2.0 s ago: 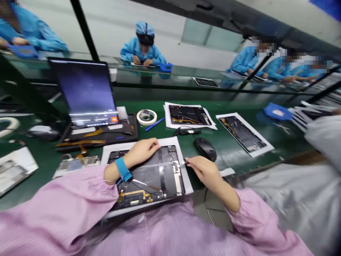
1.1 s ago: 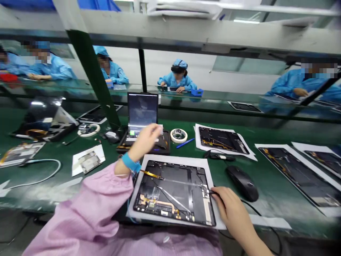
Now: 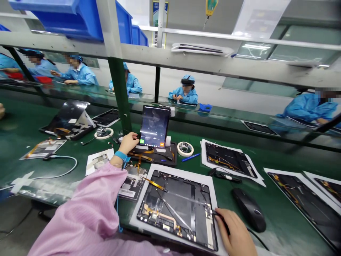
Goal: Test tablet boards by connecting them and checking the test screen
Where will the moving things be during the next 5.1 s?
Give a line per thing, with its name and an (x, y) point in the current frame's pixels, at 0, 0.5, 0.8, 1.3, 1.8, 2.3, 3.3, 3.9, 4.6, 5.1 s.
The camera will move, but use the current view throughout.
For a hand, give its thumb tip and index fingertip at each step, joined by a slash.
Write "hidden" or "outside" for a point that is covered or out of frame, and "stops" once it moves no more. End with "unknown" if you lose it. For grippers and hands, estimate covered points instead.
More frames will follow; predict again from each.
black charging cable: (217, 214) (218, 215) (218, 215) (219, 215) (216, 214) (226, 241) hidden hidden hidden hidden
short black adapter cable: (223, 175) (223, 175) (223, 175) (223, 175) (223, 175) (223, 175) (251, 212) (220, 208) (217, 207) (215, 213)
left hand: (138, 139)/(138, 136) (148, 142)/(147, 133) (149, 141)/(148, 132) (156, 144)/(155, 133) (183, 165)/(185, 163) (193, 177)/(188, 180) stops
right hand: (217, 219)/(216, 211) (218, 221)/(218, 212) (218, 219)/(217, 211) (219, 220)/(217, 212) (218, 221)/(213, 212) (215, 243)/(211, 229) (256, 227)/(252, 210) (213, 206)/(216, 208) (207, 203)/(211, 207) (246, 211)/(252, 195)

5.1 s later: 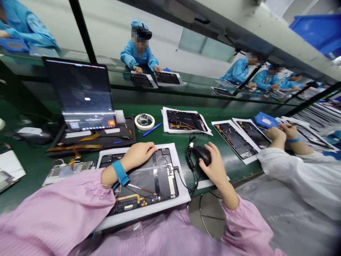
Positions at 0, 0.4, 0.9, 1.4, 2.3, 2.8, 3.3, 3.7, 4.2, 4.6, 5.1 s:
open tablet chassis with white sheet: (145, 179) (146, 179) (145, 176) (145, 181) (144, 179) (145, 180) (147, 179) (147, 179) (145, 179) (131, 186) (131, 186)
short black adapter cable: (180, 176) (180, 176) (180, 176) (179, 171) (176, 164) (173, 158) (173, 158) (173, 158) (172, 158) (180, 167) (167, 148)
left hand: (157, 148)/(153, 153) (158, 146)/(155, 150) (157, 147)/(154, 151) (158, 149)/(153, 154) (157, 148)/(153, 154) (157, 149)/(153, 154) (158, 147)/(155, 150) (159, 147)/(156, 151) (159, 148)/(155, 151) (156, 139)/(155, 140) (73, 122)/(69, 120)
right hand: (202, 158)/(206, 145) (201, 154)/(206, 143) (188, 160)/(187, 158) (176, 167)/(179, 175) (177, 167)/(176, 165) (189, 161)/(189, 156) (198, 156)/(204, 144) (197, 157)/(204, 145) (176, 167)/(174, 169) (170, 148)/(167, 147) (161, 130)/(159, 129)

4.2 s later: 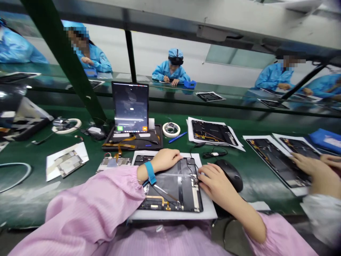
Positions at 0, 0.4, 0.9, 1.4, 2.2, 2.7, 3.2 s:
open tablet chassis with white sheet: (169, 185) (160, 187) stops
short black adapter cable: (196, 169) (207, 180) (194, 157) stops
blue pen: (178, 137) (178, 137) (172, 140) (221, 171) (220, 165) (172, 145) (172, 145)
orange flex ribbon cable: hidden hidden (138, 171) (138, 171) (147, 174) (143, 163) (140, 151)
left hand: (182, 157)/(178, 160) (181, 148)/(180, 149) (117, 127)/(114, 125) (144, 153)/(141, 151) (146, 174)/(146, 177) (149, 167)/(147, 169) (147, 151)/(145, 153)
right hand: (200, 180)/(197, 181) (195, 159)/(191, 158) (185, 139)/(183, 138) (197, 169)/(199, 171) (197, 163)/(199, 167) (178, 134)/(175, 131) (176, 131)/(171, 124)

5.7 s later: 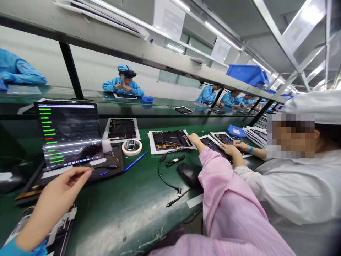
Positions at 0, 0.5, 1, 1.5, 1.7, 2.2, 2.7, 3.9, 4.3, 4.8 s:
open tablet chassis with white sheet: (172, 140) (171, 134) (152, 170) (129, 208) (127, 213) (127, 212) (126, 214) (135, 207) (136, 210) (130, 219)
black charging cable: (173, 202) (173, 202) (173, 202) (173, 202) (173, 202) (173, 202) (173, 202) (173, 202) (177, 200) (180, 208)
orange flex ribbon cable: (85, 169) (85, 171) (90, 182) (96, 193) (104, 200) (110, 203) (112, 205) hidden hidden hidden
right hand: (187, 135)/(188, 137) (186, 126)/(186, 128) (171, 151)/(168, 153) (153, 183)/(155, 180) (120, 204)/(120, 203) (115, 205)/(116, 204) (117, 204)/(116, 203) (175, 176)/(172, 171) (177, 206)/(174, 202) (179, 210)/(172, 213)

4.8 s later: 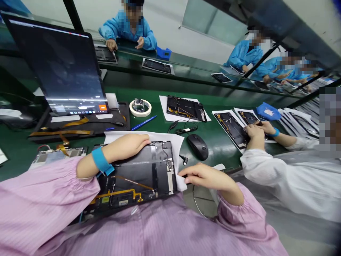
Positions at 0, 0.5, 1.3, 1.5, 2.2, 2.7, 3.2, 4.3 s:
open tablet chassis with white sheet: (136, 174) (138, 176) (135, 178) (138, 178) (138, 179) (147, 176) stops
black charging cable: (185, 176) (200, 174) (181, 175) (191, 171) (179, 169) (177, 166) (181, 166) (180, 166)
right hand: (184, 179)/(177, 179) (194, 183)/(187, 178) (178, 180)/(171, 172) (186, 176)/(182, 173) (181, 170)/(176, 168) (178, 171)/(174, 165) (180, 171)/(176, 161) (179, 168)/(175, 164)

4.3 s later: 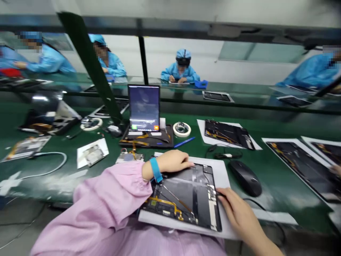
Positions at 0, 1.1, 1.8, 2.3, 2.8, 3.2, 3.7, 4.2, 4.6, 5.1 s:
open tablet chassis with white sheet: (184, 194) (178, 192) (178, 192) (178, 192) (181, 192) (175, 196) stops
black computer mouse: (245, 178) (245, 178) (245, 178) (245, 178) (245, 178) (245, 178) (245, 178) (245, 178) (245, 178) (237, 173)
black charging cable: (220, 194) (215, 191) (216, 191) (216, 194) (232, 220) (227, 219) stops
short black adapter cable: (213, 151) (213, 151) (213, 151) (213, 151) (213, 151) (226, 188) (260, 195) (220, 198) (217, 196) (220, 203)
left hand: (193, 163)/(185, 164) (132, 116)/(130, 113) (143, 108)/(132, 105) (174, 133)/(174, 130) (197, 161)/(189, 166) (197, 167)/(187, 170) stops
right hand: (220, 197)/(214, 190) (219, 198)/(215, 188) (218, 199)/(215, 188) (217, 198)/(213, 190) (223, 217)/(222, 215) (223, 196)/(224, 187) (257, 198)/(246, 187) (216, 199)/(216, 198) (213, 199)/(212, 195) (239, 178)/(243, 165)

